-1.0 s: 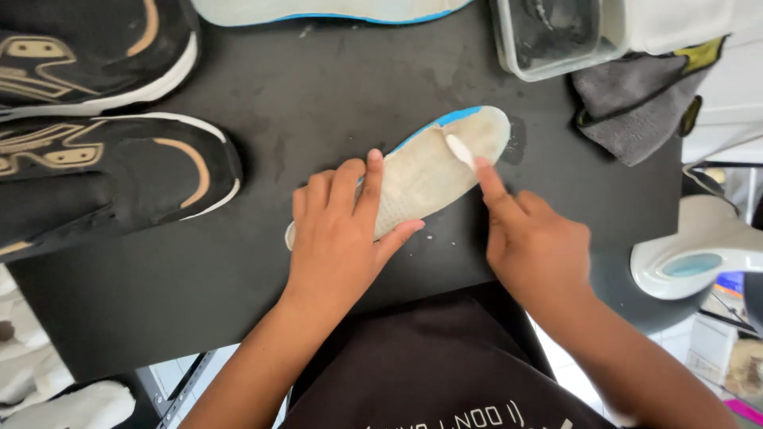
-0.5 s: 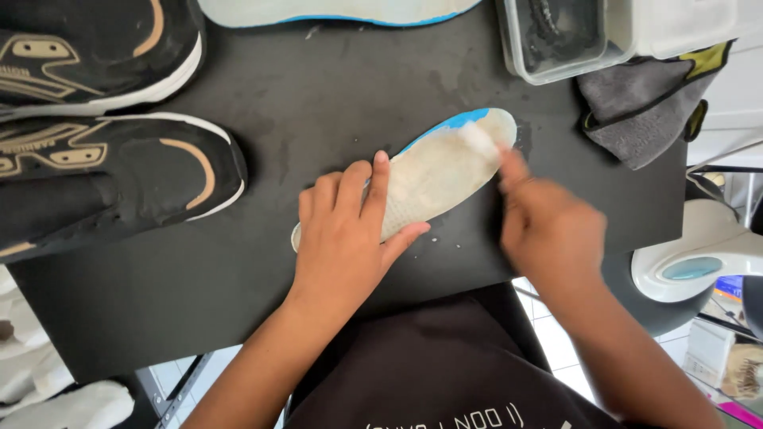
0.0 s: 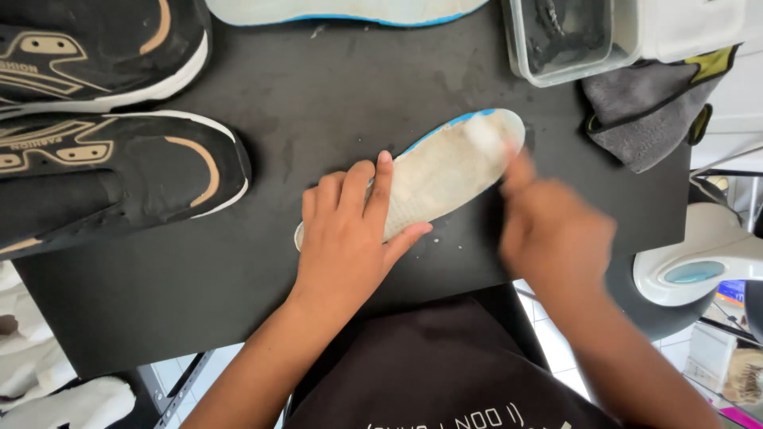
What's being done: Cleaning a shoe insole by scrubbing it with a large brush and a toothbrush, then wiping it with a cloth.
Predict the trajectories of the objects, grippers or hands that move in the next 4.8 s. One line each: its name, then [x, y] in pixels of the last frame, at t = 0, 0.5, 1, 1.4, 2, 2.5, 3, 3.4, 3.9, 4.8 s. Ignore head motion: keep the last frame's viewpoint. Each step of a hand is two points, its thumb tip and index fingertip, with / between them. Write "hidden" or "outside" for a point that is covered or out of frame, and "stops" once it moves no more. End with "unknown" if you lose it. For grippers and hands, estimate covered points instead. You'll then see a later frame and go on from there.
white and teal toothbrush: [503, 155] [511, 156] [729, 9] stops
grey and yellow cloth: [653, 107] [653, 107] [653, 107] [653, 107] [314, 242] [464, 156] [418, 194] [371, 209] [552, 134] [521, 147]
left hand: [429, 225]/[384, 160] [428, 227]/[385, 160] [404, 276]/[344, 180] [345, 264]/[300, 213] [317, 259]/[310, 203] [347, 245]/[319, 188] [349, 245]/[318, 187] [349, 243]/[322, 188] [348, 244]/[325, 190] [349, 244]/[330, 192]
right hand: [519, 195]/[503, 152] [531, 185]/[518, 149] [719, 27]/outside [759, 103]/outside [339, 276]/[323, 248] [455, 187]/[455, 151] [453, 194]/[436, 159] [370, 227]/[344, 213] [565, 146]/[539, 116] [543, 151]/[506, 151]

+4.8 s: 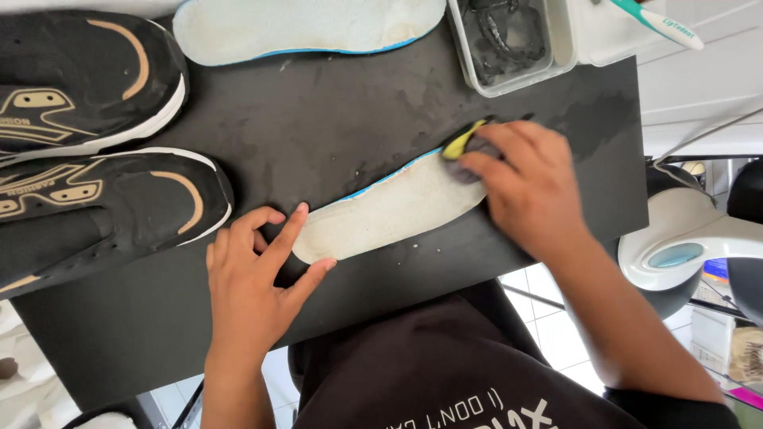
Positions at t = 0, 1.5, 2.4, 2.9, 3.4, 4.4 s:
white and teal toothbrush: [649, 18] [649, 18] [649, 18] [649, 18] [649, 18] [620, 50]
grey and yellow cloth: [479, 153] [487, 155] [496, 145] [570, 153] [570, 120] [568, 120]
left hand: [327, 256]/[304, 209] [326, 259]/[304, 210] [326, 257]/[302, 211] [328, 253]/[305, 210] [327, 256]/[305, 211] [359, 250]/[317, 199]
right hand: [496, 154]/[463, 157] [491, 167]/[459, 162] [516, 170]/[493, 145] [631, 175]/[680, 134] [568, 127]/[591, 91] [670, 106]/[649, 81]

